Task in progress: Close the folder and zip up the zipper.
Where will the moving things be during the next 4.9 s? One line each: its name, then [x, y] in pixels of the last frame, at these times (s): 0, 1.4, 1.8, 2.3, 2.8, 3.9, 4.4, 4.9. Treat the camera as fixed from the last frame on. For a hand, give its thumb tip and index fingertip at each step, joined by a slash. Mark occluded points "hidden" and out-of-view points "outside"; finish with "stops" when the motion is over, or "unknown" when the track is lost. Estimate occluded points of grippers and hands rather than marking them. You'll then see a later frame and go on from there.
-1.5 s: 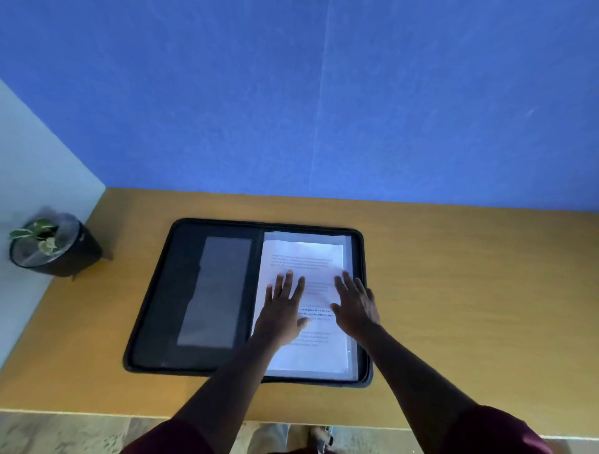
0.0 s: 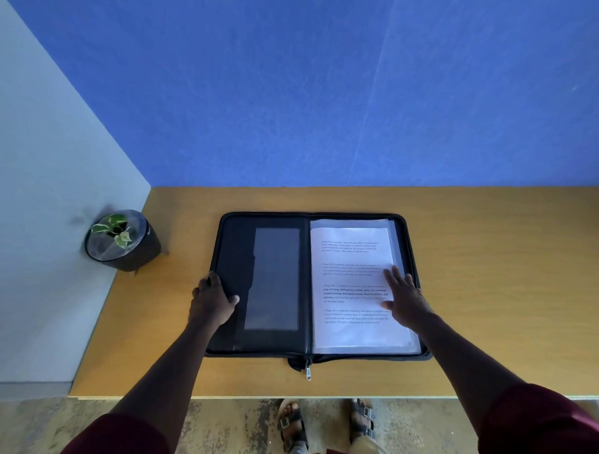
maroon and black zippered folder: [310, 285] [336, 286] [378, 289] [391, 284] [372, 279] stops
left hand: [236, 296]/[209, 272] [273, 222]/[263, 218] [361, 231]/[349, 236] [423, 260]/[412, 263] [430, 278]/[409, 269] [387, 332]/[374, 294] [332, 356]/[328, 318] [297, 360]/[308, 348]
right hand: [383, 304]/[388, 267] [410, 296]/[399, 271] [434, 293]/[428, 265] [453, 301]/[453, 266] [453, 307]/[454, 266] [425, 313]/[438, 298] [398, 342]/[420, 316] [338, 364]/[340, 355]

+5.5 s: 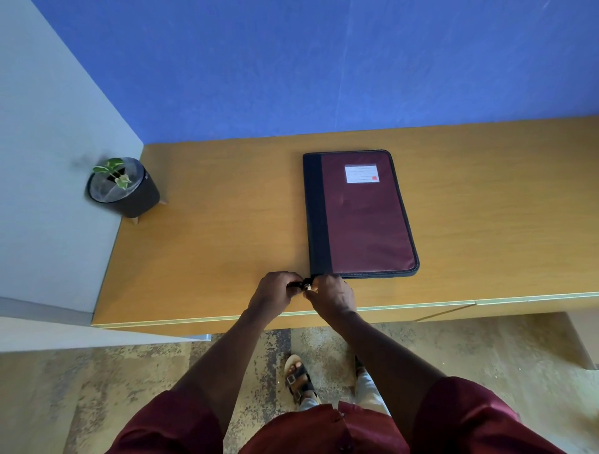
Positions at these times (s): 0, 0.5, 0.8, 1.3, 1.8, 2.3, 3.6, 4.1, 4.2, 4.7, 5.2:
maroon and black zippered folder: [358, 212] [358, 213] [358, 214] [358, 215] [358, 215] [353, 215] [354, 229] stops
left hand: [300, 289]/[304, 287] [297, 285]/[300, 283] [293, 284]/[296, 283] [293, 282]/[294, 280] [297, 279]/[296, 273] [320, 241]/[306, 240] [323, 176]/[302, 163] [322, 173]/[300, 158] stops
right hand: [303, 290]/[312, 288] [323, 290]/[323, 294] [343, 285]/[339, 289] [402, 286]/[398, 288] [428, 270]/[427, 274] [424, 249]/[423, 251] [403, 170]/[403, 170] [399, 158]/[397, 155] [398, 156]/[395, 153] [395, 153]/[390, 153] [385, 154]/[393, 154]

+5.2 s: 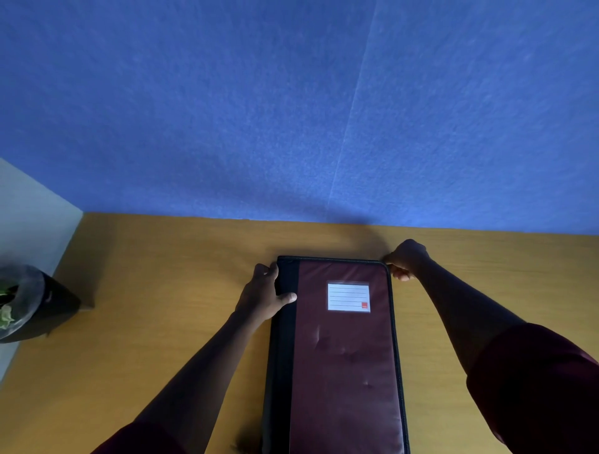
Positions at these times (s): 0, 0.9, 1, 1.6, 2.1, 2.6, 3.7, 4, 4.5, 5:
left hand: [296, 293]/[273, 260] [295, 293]/[273, 260] [295, 293]/[273, 260] [295, 293]/[273, 259] [295, 294]/[273, 260] [294, 293]/[273, 260] [296, 328]/[268, 292] [296, 371]/[265, 328] [289, 412]/[267, 378] [290, 414]/[264, 364]
right hand: [383, 264]/[392, 268] [366, 253]/[370, 246] [365, 252]/[368, 244] [372, 250]/[375, 241] [332, 245]/[330, 238] [302, 244]/[300, 238] [341, 314]/[352, 281] [352, 357]/[375, 317] [366, 386]/[396, 356] [364, 385]/[397, 361]

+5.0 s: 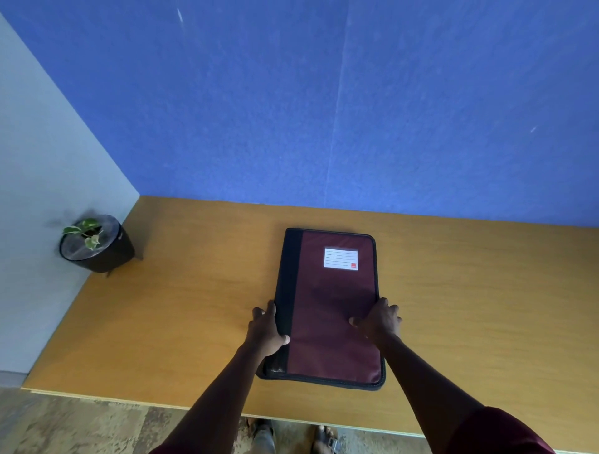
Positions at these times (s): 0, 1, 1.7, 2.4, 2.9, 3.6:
maroon and black zippered folder: [327, 305] [287, 273] [282, 265] stops
left hand: [290, 336]/[271, 301] [250, 302]/[236, 269] [245, 289]/[232, 258] [271, 287]/[254, 254] [269, 285]/[254, 259] [268, 266]/[254, 237]
right hand: [350, 320]/[379, 306] [311, 288]/[336, 272] [307, 275]/[328, 259] [299, 277]/[319, 255] [300, 277]/[319, 257] [303, 260]/[324, 238]

